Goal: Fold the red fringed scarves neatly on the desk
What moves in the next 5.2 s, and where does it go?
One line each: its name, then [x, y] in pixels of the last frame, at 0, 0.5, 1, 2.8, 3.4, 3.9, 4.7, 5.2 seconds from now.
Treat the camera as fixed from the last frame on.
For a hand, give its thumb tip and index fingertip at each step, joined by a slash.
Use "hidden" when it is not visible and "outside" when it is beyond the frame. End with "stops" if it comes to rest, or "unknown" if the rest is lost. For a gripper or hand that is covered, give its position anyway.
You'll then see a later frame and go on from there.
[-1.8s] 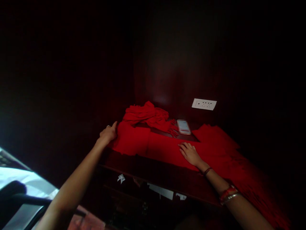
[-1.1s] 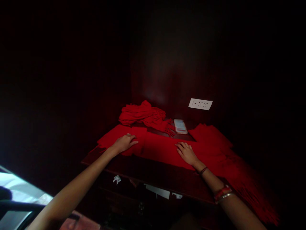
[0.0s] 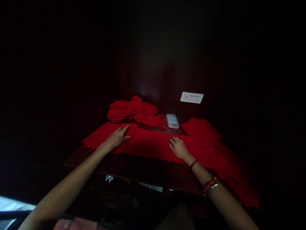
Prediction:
red fringed scarf: [153, 144] [153, 144] [163, 147] [181, 149] [160, 146] [152, 143] [155, 148] [154, 147]
left hand: [126, 133]/[125, 124] [111, 126]/[109, 123] [150, 146]/[148, 134] [140, 141]/[136, 130] [126, 131]/[119, 123] [163, 155]/[168, 138] [184, 142]/[187, 133] [174, 154]/[174, 154]
right hand: [169, 144]/[168, 140] [169, 143]/[168, 140] [170, 143]/[168, 140] [234, 119]/[230, 120] [211, 140]/[215, 141] [202, 127]/[204, 128] [206, 143]/[205, 144] [204, 177]/[203, 173]

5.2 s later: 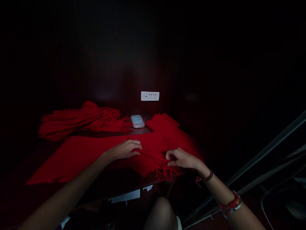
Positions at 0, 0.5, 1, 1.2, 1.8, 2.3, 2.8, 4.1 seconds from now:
red fringed scarf: [117, 152] [114, 154] [114, 152] [114, 151] [112, 151] [110, 153] stops
left hand: [141, 152]/[141, 152] [131, 150]/[134, 153] [129, 146]/[132, 146] [128, 142]/[128, 146] [133, 151]/[133, 136] [137, 160]/[144, 154] [138, 160]/[146, 154] [160, 150]/[160, 136]
right hand: [168, 162]/[168, 159] [154, 157]/[149, 149] [156, 149]/[153, 150] [150, 147]/[146, 138] [163, 123]/[163, 127] [163, 146]/[158, 141] [174, 141]/[168, 138] [173, 132]/[170, 132]

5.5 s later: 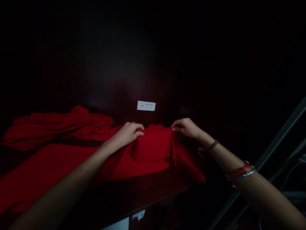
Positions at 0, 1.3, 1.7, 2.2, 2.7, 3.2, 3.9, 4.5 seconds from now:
red fringed scarf: [105, 165] [97, 165] [96, 165] [106, 160] [102, 165] [100, 166] stops
left hand: [143, 133]/[144, 133] [144, 132]/[141, 133] [143, 130]/[140, 130] [106, 134]/[108, 132] [130, 133]/[130, 128] [126, 153]/[137, 142] [149, 157]/[154, 154] [115, 156]/[121, 142]
right hand: [173, 129]/[170, 130] [148, 137]/[145, 137] [165, 131]/[162, 133] [163, 117]/[162, 117] unknown

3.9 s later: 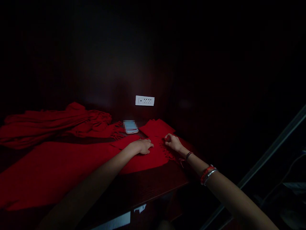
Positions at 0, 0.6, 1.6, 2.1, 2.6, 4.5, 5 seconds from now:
red fringed scarf: [98, 163] [97, 162] [104, 156] [105, 154] [111, 149] [107, 159] [105, 159]
left hand: [149, 152]/[153, 149] [114, 152]/[120, 138] [124, 134]/[128, 131] [109, 134]/[111, 132] [99, 131]/[93, 141] [60, 164]/[75, 161] unknown
right hand: [167, 143]/[165, 140] [136, 150]/[135, 139] [168, 107]/[162, 108] [175, 114]/[172, 116] [168, 119]/[167, 121] [170, 160]/[165, 160] [173, 160]/[166, 159]

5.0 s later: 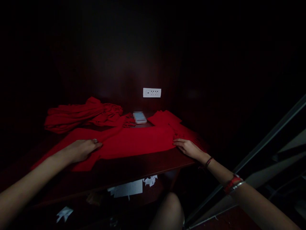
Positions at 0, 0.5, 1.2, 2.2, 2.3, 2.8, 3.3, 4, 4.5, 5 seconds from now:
right hand: [178, 145]/[171, 145] [176, 143]/[170, 142] [172, 112]/[170, 112] [173, 141]/[169, 140] [172, 132]/[168, 131] [174, 147]/[169, 146] [176, 150]/[175, 146] [163, 129]/[160, 126] [168, 133]/[166, 133] [163, 129]/[161, 130]

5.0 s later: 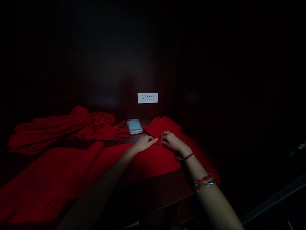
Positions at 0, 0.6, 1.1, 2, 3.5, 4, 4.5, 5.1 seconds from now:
red fringed scarf: [108, 166] [107, 166] [108, 165] [121, 159] [121, 158] [114, 160] [109, 162] [104, 163]
left hand: [156, 140]/[156, 143] [149, 142]/[148, 141] [120, 145]/[114, 150] [62, 160]/[66, 152] [4, 173]/[7, 177] [52, 157]/[45, 148] [28, 172]/[32, 163] [25, 173]/[27, 173]
right hand: [161, 142]/[160, 142] [163, 137]/[161, 137] [163, 137]/[163, 135] [168, 130]/[168, 131] [196, 118]/[195, 119] [153, 136]/[152, 132] [137, 154]/[135, 146] [124, 159]/[122, 151]

